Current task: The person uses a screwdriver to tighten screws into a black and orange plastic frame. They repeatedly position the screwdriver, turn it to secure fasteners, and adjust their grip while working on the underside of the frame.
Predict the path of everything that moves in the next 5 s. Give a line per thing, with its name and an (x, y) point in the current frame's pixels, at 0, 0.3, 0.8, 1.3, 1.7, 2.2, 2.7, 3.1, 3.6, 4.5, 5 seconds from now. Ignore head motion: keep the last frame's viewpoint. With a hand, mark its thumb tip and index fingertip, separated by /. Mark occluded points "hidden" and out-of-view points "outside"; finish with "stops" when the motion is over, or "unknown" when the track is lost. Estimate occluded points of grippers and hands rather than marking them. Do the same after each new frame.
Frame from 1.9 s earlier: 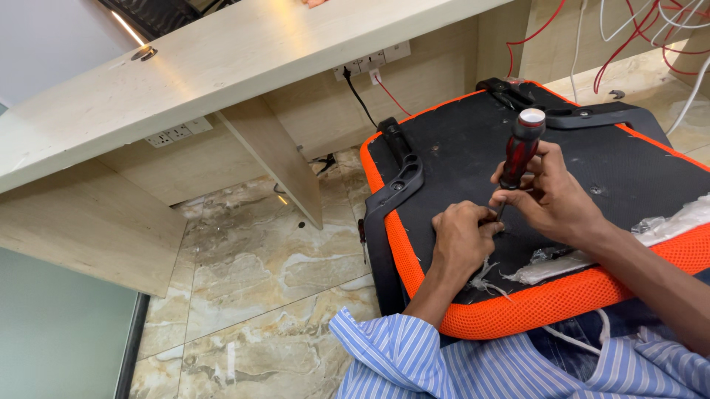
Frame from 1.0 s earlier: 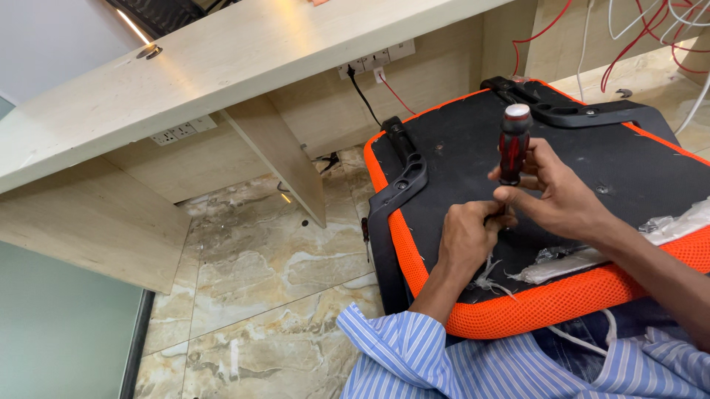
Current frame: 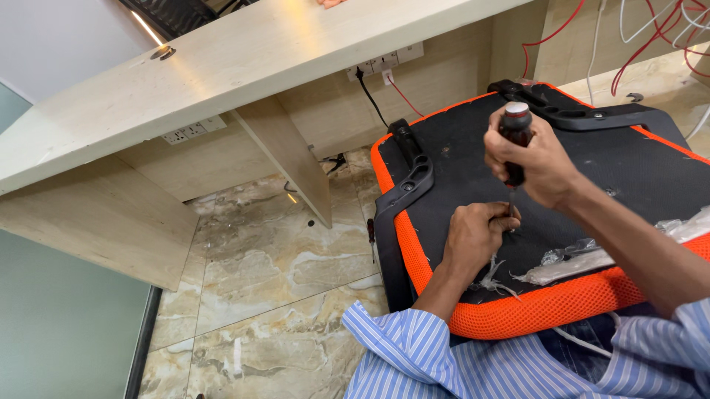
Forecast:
red and black screwdriver: (515, 164) (520, 165) (523, 160) (526, 159) (515, 162) (508, 166) (508, 166) (505, 172) (485, 190) (476, 199) (487, 175)
left hand: (517, 218)/(518, 213) (519, 220)/(519, 217) (505, 218)/(514, 211) (515, 219)/(517, 218) (515, 219)/(515, 217) (510, 220)/(511, 221) (505, 221)/(511, 223) (510, 224)/(508, 229) (502, 230)/(493, 240) (506, 225)/(495, 231) (495, 218)/(491, 217)
right hand: (484, 137)/(496, 138) (512, 119)/(510, 141) (491, 113)/(516, 126) (543, 91)/(502, 108) (494, 116)/(505, 136) (469, 126)/(480, 114) (472, 124)/(492, 116) (466, 132)/(483, 135) (439, 167)/(455, 172) (434, 191)/(449, 188) (455, 171)/(460, 174)

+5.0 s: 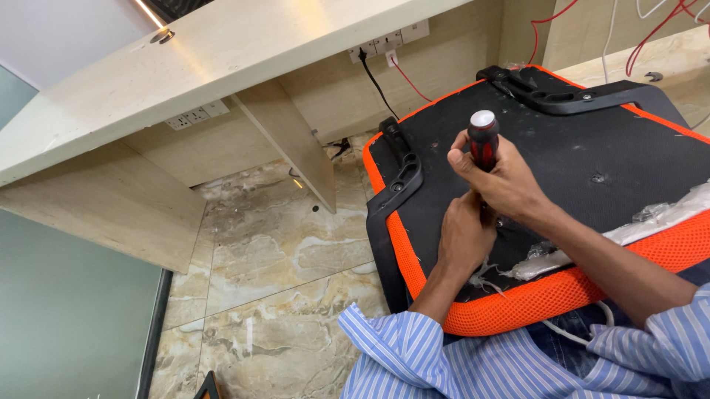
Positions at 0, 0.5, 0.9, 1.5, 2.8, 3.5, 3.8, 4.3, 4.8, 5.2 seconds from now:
red and black screwdriver: (485, 161) (599, 95) (635, 92) (629, 104) (635, 113) (649, 113) (638, 118) (606, 124) (582, 119) (624, 119)
left hand: (494, 205)/(490, 204) (609, 227)/(579, 198) (656, 266)/(609, 252) (602, 278)/(579, 247) (578, 190)/(585, 179) (579, 192)/(587, 177) (578, 192)/(588, 178) (577, 192)/(585, 180) (600, 186)/(587, 185) (598, 178)/(598, 176)
right hand: (451, 157)/(457, 160) (565, 82)/(568, 92) (604, 78)/(607, 92) (601, 93)/(593, 109) (607, 106)/(597, 109) (629, 102)/(613, 105) (611, 110)/(600, 114) (569, 124)/(569, 134) (550, 130)/(549, 138) (605, 106)/(576, 112)

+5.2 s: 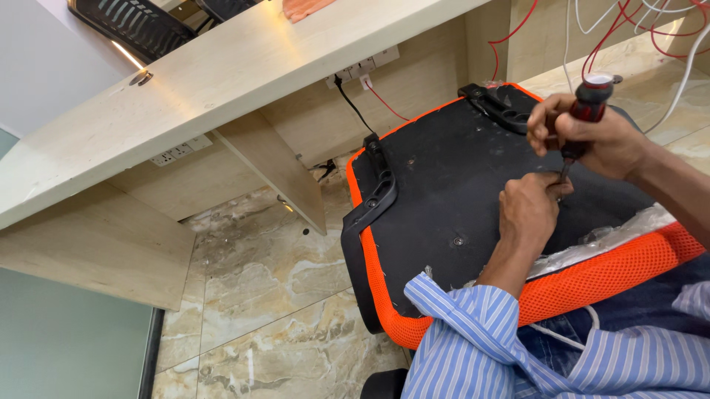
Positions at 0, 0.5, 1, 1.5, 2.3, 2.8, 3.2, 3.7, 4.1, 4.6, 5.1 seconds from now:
red and black screwdriver: (580, 131) (559, 131) (560, 130) (563, 124) (558, 133) (559, 132) (562, 131) (558, 133) (544, 137) (558, 127) (588, 125)
left hand: (567, 185)/(567, 183) (562, 187)/(566, 185) (563, 185)/(564, 184) (563, 184)/(564, 186) (561, 188)/(565, 185) (558, 189)/(564, 186) (564, 188)/(564, 190) (564, 189)/(566, 190) (560, 187)/(563, 187) (568, 184)/(565, 180) (616, 229)/(583, 237)
right hand: (561, 121)/(537, 126) (527, 114)/(537, 117) (522, 99)/(542, 100) (536, 104)/(540, 87) (531, 84)/(549, 113) (521, 87)/(537, 112) (528, 75)/(538, 104) (558, 78)/(530, 112) (504, 105)/(535, 122) (519, 80)/(544, 104) (567, 65)/(586, 92)

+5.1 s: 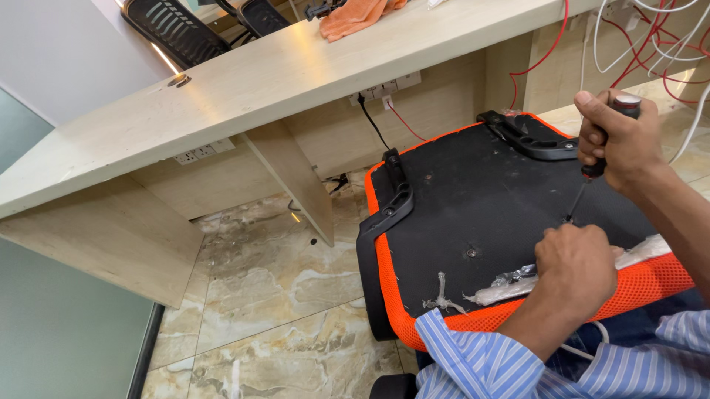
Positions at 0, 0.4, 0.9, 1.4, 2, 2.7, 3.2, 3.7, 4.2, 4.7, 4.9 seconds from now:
red and black screwdriver: (599, 155) (585, 159) (616, 88) (551, 108) (527, 114) (517, 125) (488, 120) (474, 121) (493, 102) (484, 112) (488, 112)
black and orange chair seat: (517, 226) (518, 227) (514, 228) (509, 237) (514, 245) stops
left hand: (622, 257)/(590, 263) (609, 268)/(589, 269) (607, 266)/(589, 283) (615, 285)/(598, 296) (496, 182)/(482, 158) (482, 169)/(480, 150) (488, 159)/(483, 158) (483, 148)/(482, 149) (493, 149)/(492, 153) (490, 153)/(489, 156) (490, 157)/(489, 161)
right hand: (581, 98)/(598, 125) (553, 113)/(575, 125) (624, 9)/(636, 46) (547, 92)/(570, 77) (527, 99)/(546, 91) (511, 119)/(528, 110) (475, 120)/(493, 98) (459, 128)/(477, 115) (486, 89)/(475, 94) (456, 108)/(472, 118) (464, 93)/(476, 110)

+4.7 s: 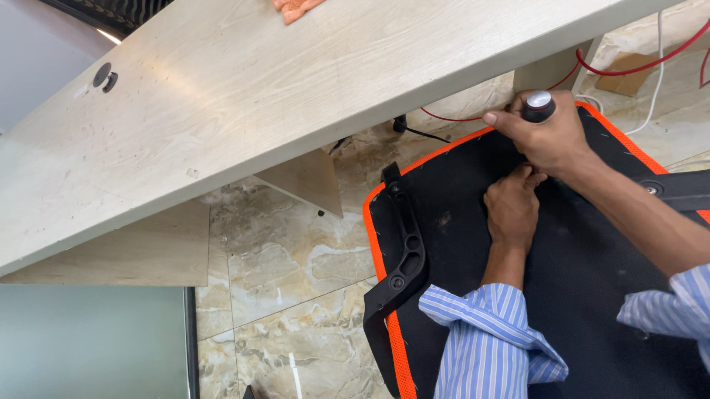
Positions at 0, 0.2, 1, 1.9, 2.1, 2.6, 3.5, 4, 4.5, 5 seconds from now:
red and black screwdriver: (536, 130) (543, 130) (535, 128) (540, 122) (550, 115) (542, 126) (563, 146) (605, 109) (575, 156) (585, 158)
left hand: (537, 172)/(536, 173) (537, 174)/(535, 177) (540, 172)/(541, 172) (540, 167)/(541, 171) (543, 166)/(544, 168) (535, 172)/(537, 168) (541, 173)/(538, 168) (575, 218)/(565, 212) (458, 233)/(451, 216) (446, 241)/(436, 209)
right hand: (490, 119)/(516, 137) (505, 94)/(523, 122) (505, 103)/(536, 123) (512, 93)/(506, 92) (529, 81)/(535, 97) (507, 89)/(527, 124) (525, 137)/(533, 133) (569, 151)/(570, 162) (592, 191)/(615, 181) (604, 192)/(621, 193)

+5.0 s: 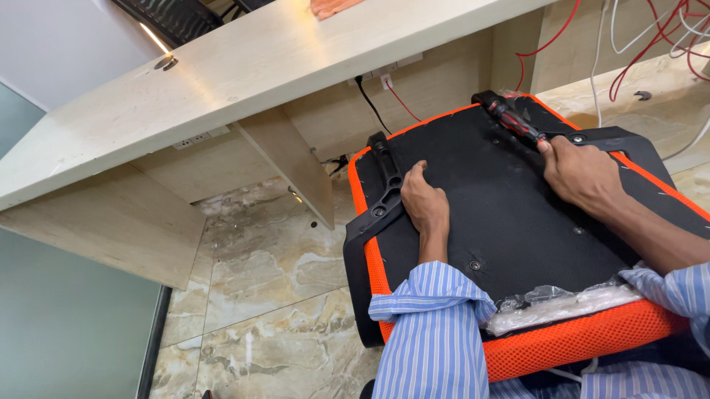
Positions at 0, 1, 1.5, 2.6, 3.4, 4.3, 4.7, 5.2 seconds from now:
red and black screwdriver: (526, 132) (526, 141) (527, 147) (451, 170) (479, 203) (530, 196) (532, 186) (521, 191)
left hand: (428, 190)/(422, 164) (426, 181)/(422, 163) (433, 184)/(433, 170) (450, 204)/(439, 192) (470, 281)/(465, 264) (459, 252)/(431, 279) (450, 199)/(444, 226) (493, 190)/(487, 190)
right hand: (539, 151)/(554, 161) (539, 151)/(554, 162) (542, 153)/(557, 162) (466, 174)/(477, 174) (504, 199)/(510, 198) (567, 211)/(576, 208) (569, 202)/(579, 198) (550, 206)/(563, 202)

